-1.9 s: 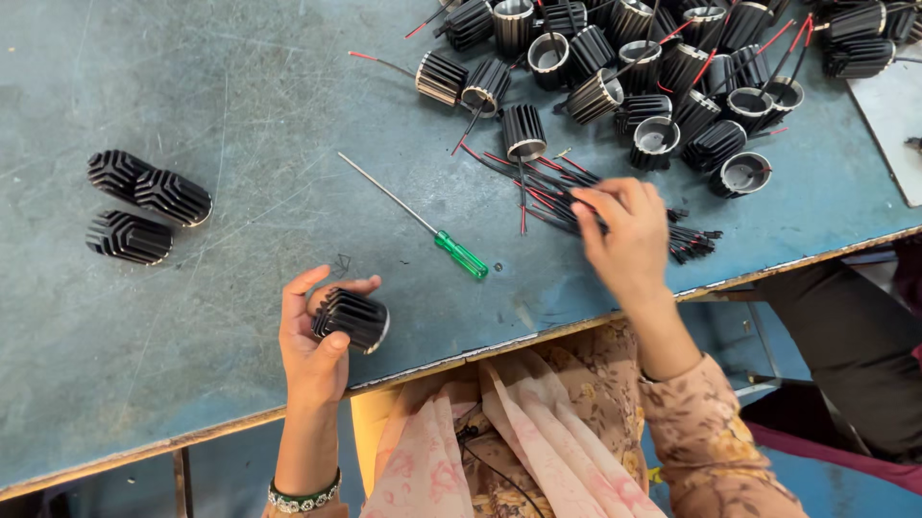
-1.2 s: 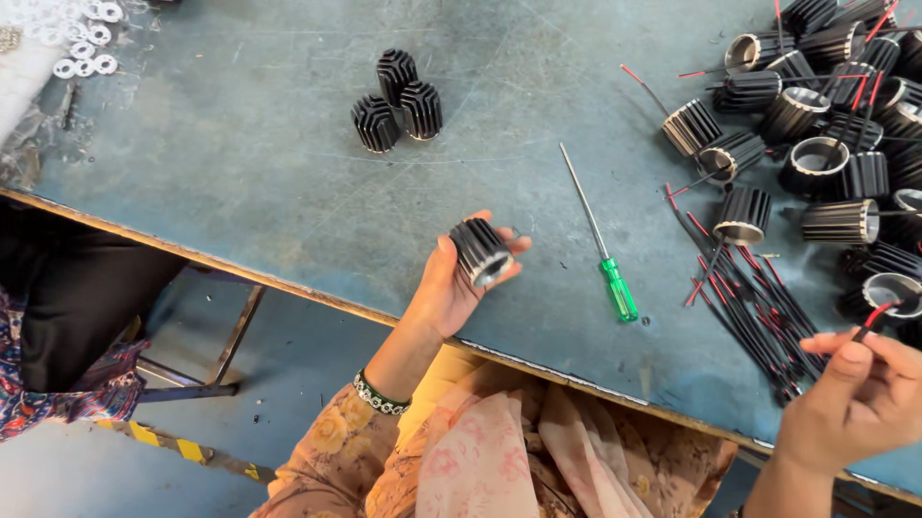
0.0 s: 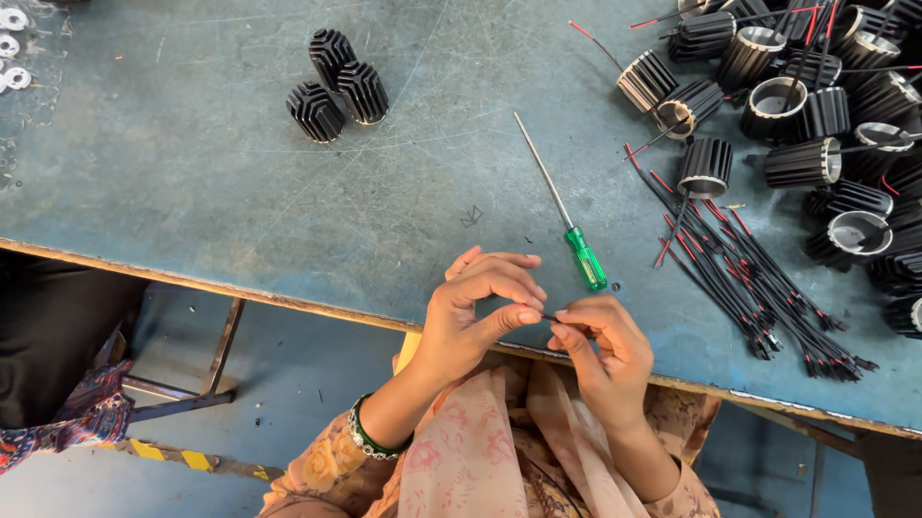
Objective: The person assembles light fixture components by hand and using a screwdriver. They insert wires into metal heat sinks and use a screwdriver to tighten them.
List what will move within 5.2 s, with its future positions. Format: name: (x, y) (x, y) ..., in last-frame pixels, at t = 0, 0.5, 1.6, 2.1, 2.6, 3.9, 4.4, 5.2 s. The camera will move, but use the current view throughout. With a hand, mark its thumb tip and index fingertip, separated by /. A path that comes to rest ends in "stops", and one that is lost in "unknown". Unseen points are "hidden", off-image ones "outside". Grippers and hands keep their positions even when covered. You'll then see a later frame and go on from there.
black finned heat sink: (489, 278) (491, 276) (514, 298) (517, 301) (518, 302) (521, 310) stops
black wire with red tip: (552, 318) (623, 314) (583, 345) (584, 337) (586, 340) stops
left hand: (536, 314)/(528, 310) (501, 331)/(467, 226) (519, 321)/(517, 278) (518, 328)/(522, 281) (517, 330)/(521, 284) (520, 340)/(527, 289) (524, 337)/(525, 287) (529, 339)/(529, 292)
right hand: (562, 325)/(563, 316) (627, 318)/(636, 311) (601, 361)/(607, 352) (604, 355)/(602, 341) (606, 358)/(608, 347) (606, 362)/(607, 351) (609, 363)/(611, 354) (611, 361)/(618, 358)

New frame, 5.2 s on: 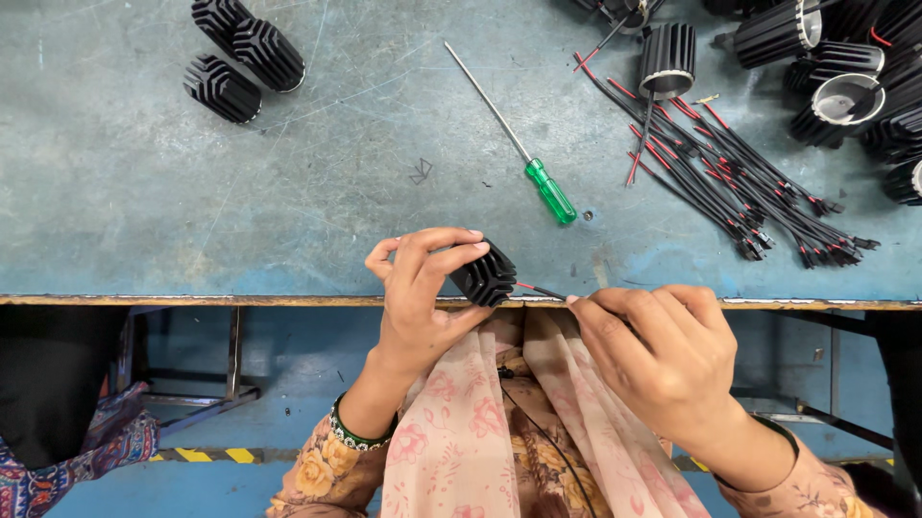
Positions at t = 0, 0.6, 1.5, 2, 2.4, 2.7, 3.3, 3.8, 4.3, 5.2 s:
black finned heat sink: (484, 273) (489, 278) (493, 281) (505, 275) (503, 280) (489, 274) (480, 275) (475, 278) (465, 264) (475, 270)
black wire with red tip: (556, 296) (544, 301) (536, 286) (558, 290) (534, 309) (518, 306) (509, 309) (508, 314) (510, 313) (513, 307)
left hand: (498, 300)/(480, 252) (500, 301)/(487, 255) (510, 309)/(492, 236) (494, 291)/(489, 235) (466, 272)/(510, 251) (464, 273)/(498, 248) (475, 275)/(490, 251) (467, 277)/(484, 255) (463, 265)/(471, 237) (486, 278)/(483, 247)
right hand: (583, 310)/(587, 307) (581, 332)/(566, 305) (557, 294)/(550, 281) (557, 297)/(558, 279) (542, 318)/(548, 314) (531, 317)/(537, 314) (516, 320)/(525, 322) (513, 329)/(516, 306) (522, 332)/(525, 326) (520, 325)/(520, 333)

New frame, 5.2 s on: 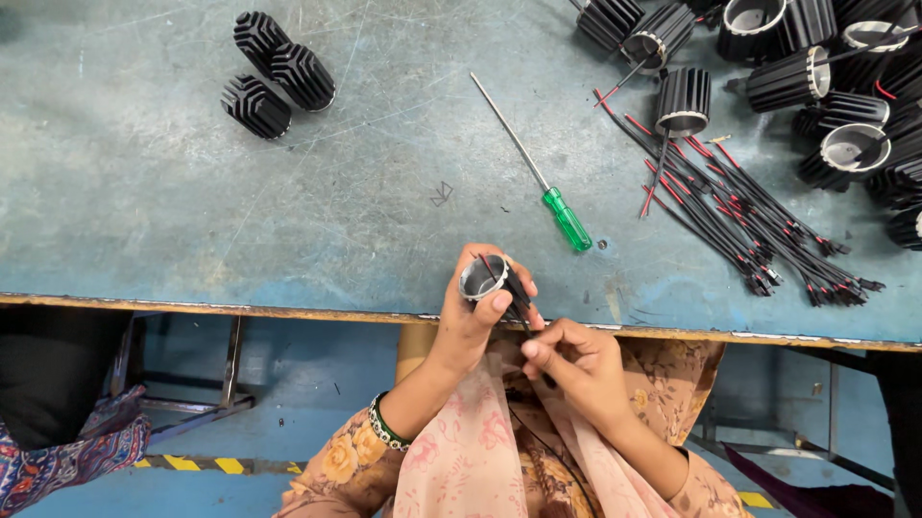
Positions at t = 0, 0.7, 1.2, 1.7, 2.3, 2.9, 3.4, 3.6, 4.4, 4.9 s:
black finned heat sink: (494, 286) (501, 287) (518, 301) (491, 288) (528, 308) (568, 337) (857, 280) (907, 332) (771, 96) (695, 111)
black wire with red tip: (524, 325) (532, 324) (515, 289) (476, 269) (532, 295) (602, 319) outside outside (912, 26) (706, 78)
black heat sink with wire: (683, 102) (683, 102) (683, 102) (683, 102) (683, 102) (683, 102) (683, 102) (691, 84) (675, 33) (701, 46)
black heat sink with wire: (609, 20) (609, 20) (609, 20) (609, 20) (609, 20) (609, 20) (609, 20) (609, 20) outside (594, 21)
left hand: (507, 294)/(501, 265) (516, 293)/(510, 267) (535, 310)/(527, 282) (503, 292)/(499, 264) (562, 330)/(538, 287) (579, 365)/(567, 307) (608, 245)/(638, 212) (672, 153)/(712, 140) (691, 51)/outside (244, 80)/(155, 26)
right hand: (531, 343)/(530, 351) (548, 342)/(539, 337) (543, 339)/(541, 335) (547, 359)/(539, 351) (586, 318)/(581, 302) (583, 343)/(596, 332) (900, 294)/(890, 306) outside (823, 71)/(824, 85) (743, 125)/(762, 105)

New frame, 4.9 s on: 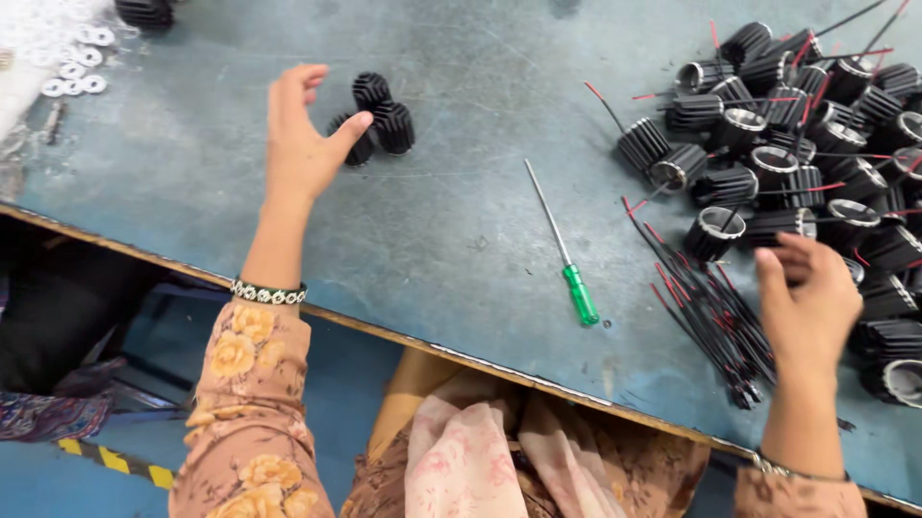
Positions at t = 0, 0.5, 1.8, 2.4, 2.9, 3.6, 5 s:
green-handled screwdriver: (565, 256) (565, 256) (818, 471) (794, 477) (770, 468) (716, 423) (799, 490)
black finned heat sink: (372, 94) (386, 86) (540, 204) stops
black finned heat sink: (395, 128) (412, 115) (576, 339) (588, 343) (578, 351) (577, 357) (584, 335)
left hand: (375, 121)/(328, 67) (429, 140)/(415, 105) (578, 375)/(590, 299) (584, 379)/(590, 300) (577, 383)/(587, 317) (571, 381)/(591, 323) (594, 370)/(585, 317)
right hand: (763, 257)/(781, 246) (687, 334)/(697, 323) outside outside outside outside/(834, 513) outside

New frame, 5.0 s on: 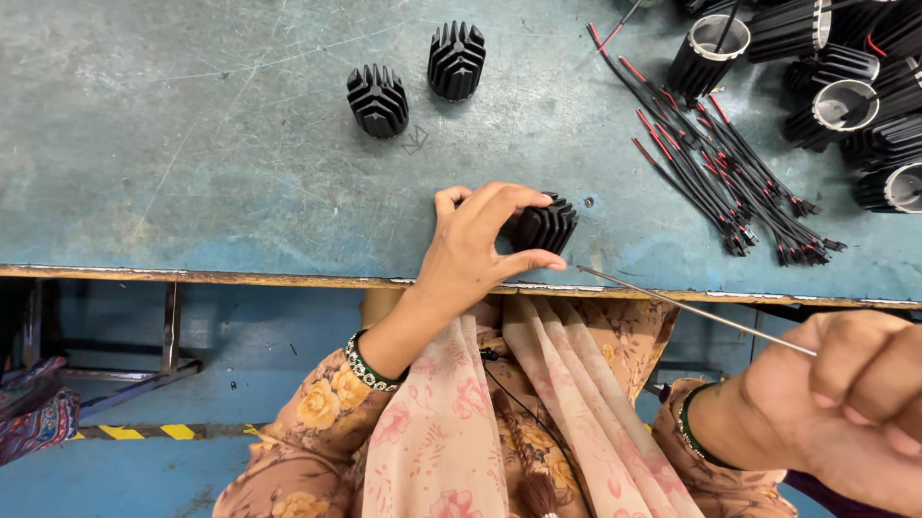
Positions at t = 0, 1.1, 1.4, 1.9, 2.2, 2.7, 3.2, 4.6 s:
green-handled screwdriver: (785, 342) (794, 344) (799, 343) (801, 348) (803, 351) (816, 358) (729, 342) (616, 212)
black finned heat sink: (542, 226) (549, 223) (553, 233) (526, 236) (534, 244) (536, 245) (535, 251) (560, 264)
left hand: (558, 267)/(539, 205) (555, 266)/(547, 190) (563, 284)/(555, 209) (554, 272)/(541, 215) (541, 281)/(527, 219) (541, 280)/(528, 222) (544, 285)/(532, 226) (571, 288)/(571, 254)
right hand: outside/(883, 441) outside/(886, 434) outside/(888, 431) outside/(887, 433) outside/(884, 434) outside/(875, 449) outside/(852, 444) (850, 142)/(720, 208)

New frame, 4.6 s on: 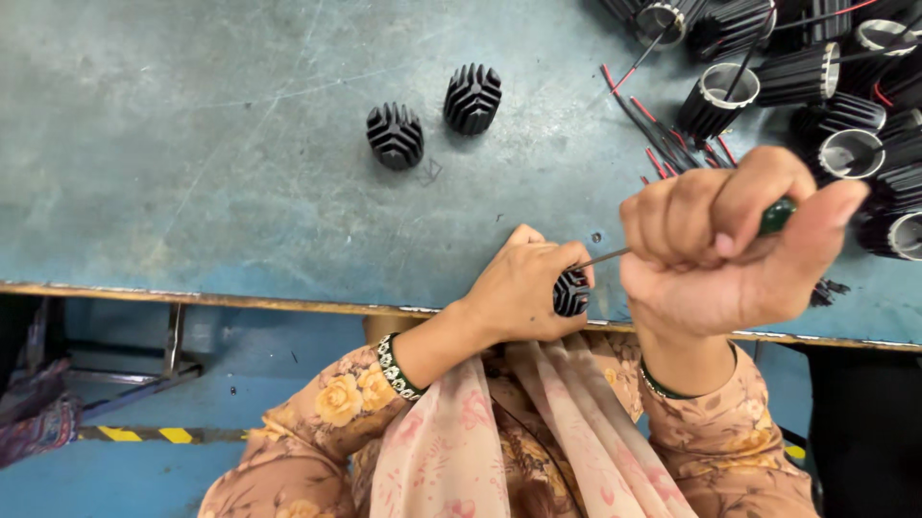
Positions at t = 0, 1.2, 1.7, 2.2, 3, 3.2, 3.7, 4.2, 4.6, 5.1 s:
green-handled screwdriver: (634, 249) (631, 267) (560, 246) (581, 259) (618, 282) (620, 280) (562, 269) (590, 273) (613, 276) hidden
black finned heat sink: (569, 291) (553, 287) (552, 284) (535, 283) (537, 265) (533, 260) (529, 261) (540, 254) (541, 245) (533, 246)
left hand: (579, 314)/(580, 282) (563, 309)/(568, 278) (559, 307)/(559, 282) (530, 316)/(536, 286) (589, 304)/(541, 220) (570, 274)/(541, 214) (543, 274)/(554, 241) (506, 282)/(590, 229) (539, 306)/(555, 180) (555, 265)/(550, 224)
right hand: (870, 200)/(737, 252) (849, 256)/(748, 295) (699, 295)/(684, 300) (674, 408)/(673, 362) (798, 315)/(706, 334) (797, 322)/(716, 335) (715, 373)/(675, 356) (717, 398)/(680, 369) (751, 270)/(687, 300) (693, 221)/(628, 263)

